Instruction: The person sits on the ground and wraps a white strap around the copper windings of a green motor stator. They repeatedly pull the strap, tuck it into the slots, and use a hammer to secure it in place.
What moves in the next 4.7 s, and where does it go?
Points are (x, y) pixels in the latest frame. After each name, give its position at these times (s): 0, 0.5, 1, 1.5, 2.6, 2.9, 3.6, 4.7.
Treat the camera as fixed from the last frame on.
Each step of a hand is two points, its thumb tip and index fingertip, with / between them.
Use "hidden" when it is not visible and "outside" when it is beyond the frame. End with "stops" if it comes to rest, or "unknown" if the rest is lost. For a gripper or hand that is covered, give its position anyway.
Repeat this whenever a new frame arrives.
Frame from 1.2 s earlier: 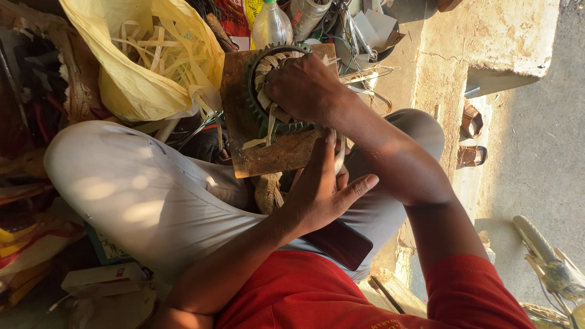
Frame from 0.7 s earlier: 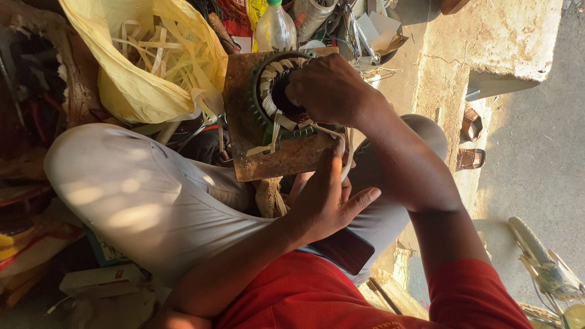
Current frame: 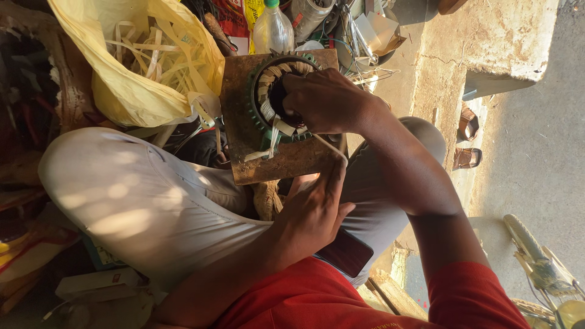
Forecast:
white cloth strap: (327, 145) (299, 163) (323, 133) (304, 155) (306, 107) (303, 103) (318, 113) (315, 118)
left hand: (353, 205)/(339, 158) (273, 156)/(272, 142) (320, 197)/(313, 199) (266, 192)/(258, 177) (309, 125)/(288, 100) (311, 124)/(286, 106) (313, 134)/(297, 89) (316, 136)/(299, 89)
right hand: (303, 113)/(296, 114) (292, 109)/(288, 108) (322, 129)/(299, 96) (331, 129)/(320, 118) (310, 133)/(312, 111) (313, 136)/(319, 105) (324, 128)/(340, 92) (328, 135)/(345, 105)

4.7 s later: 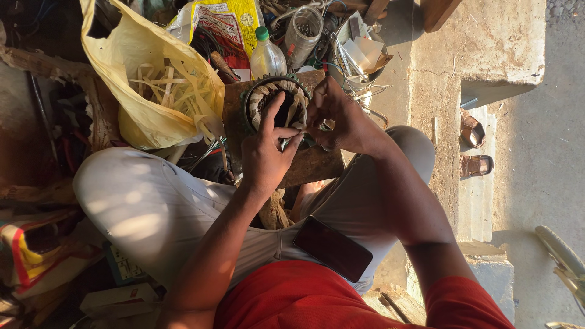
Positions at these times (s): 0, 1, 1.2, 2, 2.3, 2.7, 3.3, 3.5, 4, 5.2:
white cloth strap: (296, 121) (300, 128) (301, 128) (285, 136) (284, 130) (290, 140) (282, 158) (284, 160) (270, 205) (301, 171)
green motor stator: (278, 110) (278, 110) (278, 110) (278, 110) (278, 110) (273, 111) (283, 123) (280, 124) (276, 127) (276, 127)
left hand: (301, 138)/(278, 97) (301, 152)/(286, 125) (303, 150)/(292, 121) (288, 148)/(269, 129) (288, 143)/(286, 133) (290, 139)/(283, 141) (295, 139)/(283, 142) (292, 139)/(282, 141) (280, 197)/(289, 183) (324, 194)/(316, 195)
right hand: (310, 135)/(319, 106) (314, 145)/(311, 126) (316, 148)/(312, 128) (286, 130)/(289, 115) (281, 126)/(282, 111) (279, 119)/(279, 109) (277, 161)/(275, 164) (286, 168)/(281, 183) (253, 284)/(269, 281) (317, 97)/(321, 80)

